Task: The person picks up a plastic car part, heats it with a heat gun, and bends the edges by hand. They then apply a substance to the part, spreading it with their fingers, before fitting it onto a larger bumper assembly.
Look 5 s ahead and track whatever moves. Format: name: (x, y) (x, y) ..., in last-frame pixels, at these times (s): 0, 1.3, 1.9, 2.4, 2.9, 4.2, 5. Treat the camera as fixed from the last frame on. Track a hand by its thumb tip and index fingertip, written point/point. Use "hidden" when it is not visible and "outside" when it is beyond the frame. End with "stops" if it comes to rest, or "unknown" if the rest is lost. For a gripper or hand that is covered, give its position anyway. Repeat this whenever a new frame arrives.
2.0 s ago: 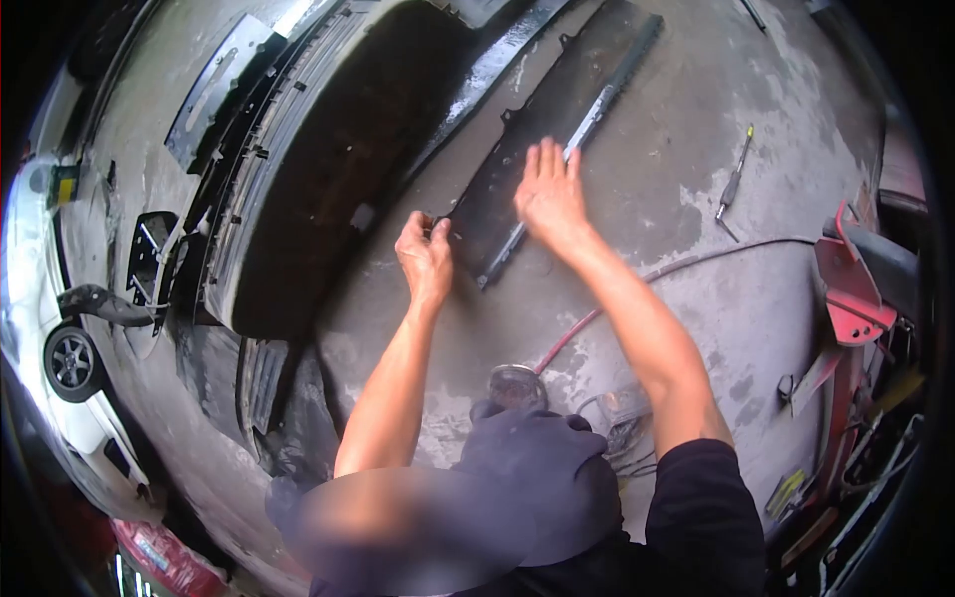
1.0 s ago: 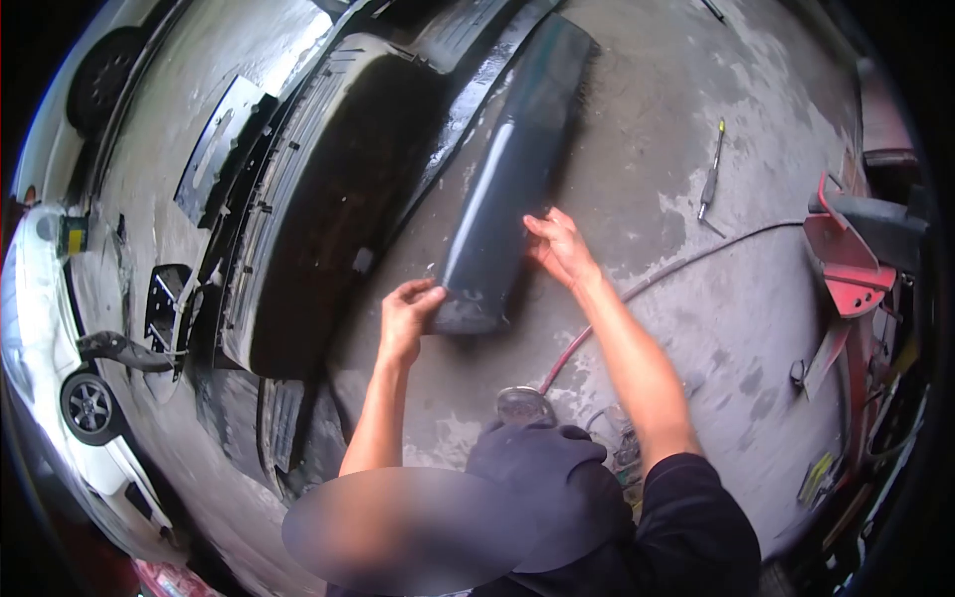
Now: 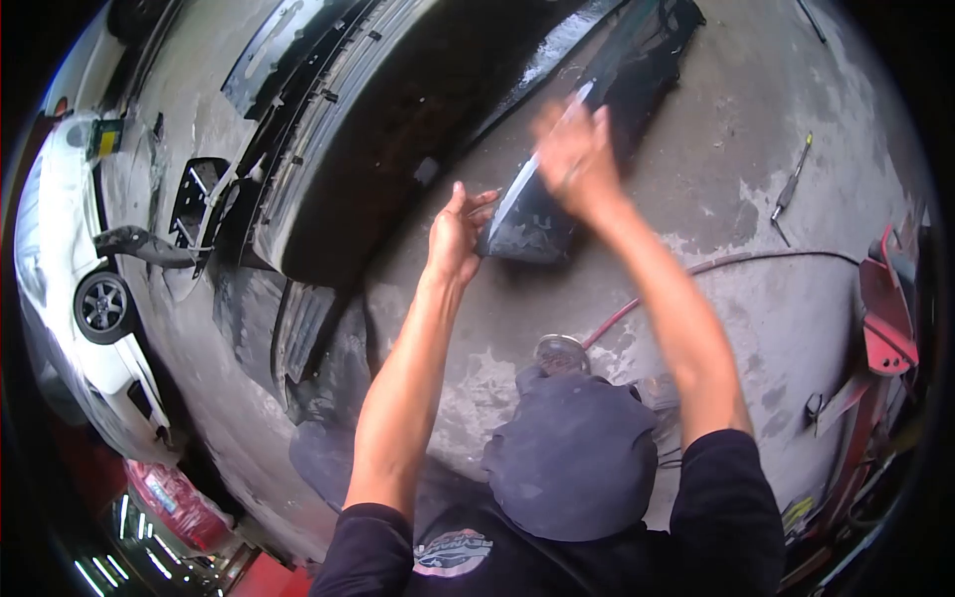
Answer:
long dark plastic trim panel: (594, 127) (552, 173) (564, 182) (540, 158) (538, 175) (546, 152) (564, 131)
left hand: (459, 182)/(495, 192) (426, 286)/(431, 300) (408, 323)/(448, 289) (380, 324)/(385, 302) (423, 329)/(422, 308) (417, 235)/(440, 221) (463, 215)/(463, 197)
right hand: (540, 147)/(543, 118) (622, 65)/(631, 42) (648, 67)/(666, 64) (719, 90)/(714, 83) (571, 70)/(602, 46) (528, 185)/(537, 144) (615, 151)/(635, 135)

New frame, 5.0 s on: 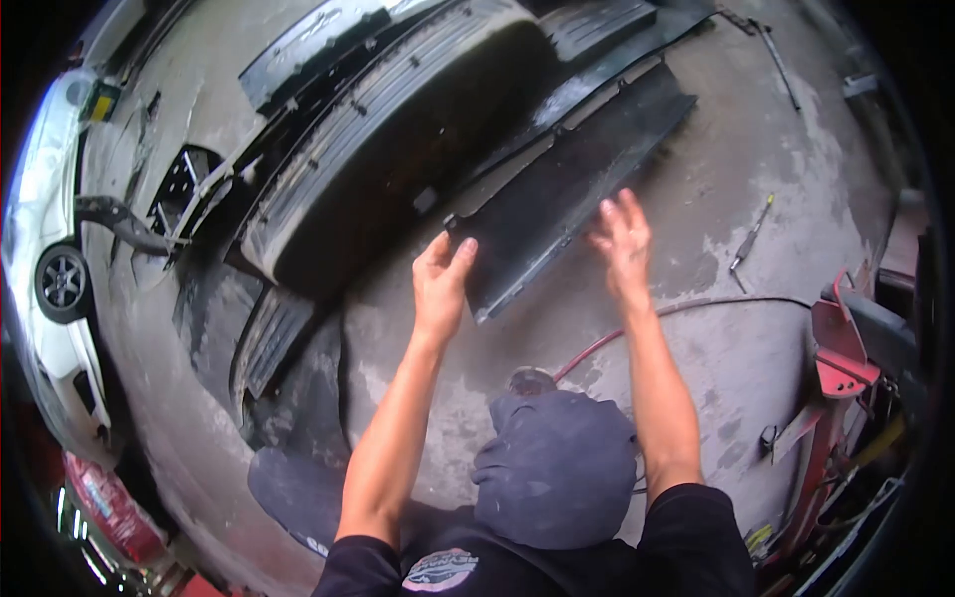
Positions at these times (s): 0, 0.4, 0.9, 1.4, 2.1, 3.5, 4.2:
long dark plastic trim panel: (571, 179) (680, 142) (673, 142) (623, 172) (638, 193) (772, 291) (772, 291)
left hand: (472, 241)/(471, 226) (639, 305)/(684, 245) (631, 306)/(668, 249) (521, 306)/(553, 278) (542, 356)/(580, 329) (245, 220)/(230, 208) (275, 233)/(257, 217)
right hand: (608, 201)/(622, 189) (666, 198)/(658, 170) (722, 199)/(705, 171) (679, 169)/(663, 164) (644, 249)/(666, 216) (725, 247)/(733, 224) (413, 238)/(442, 203)

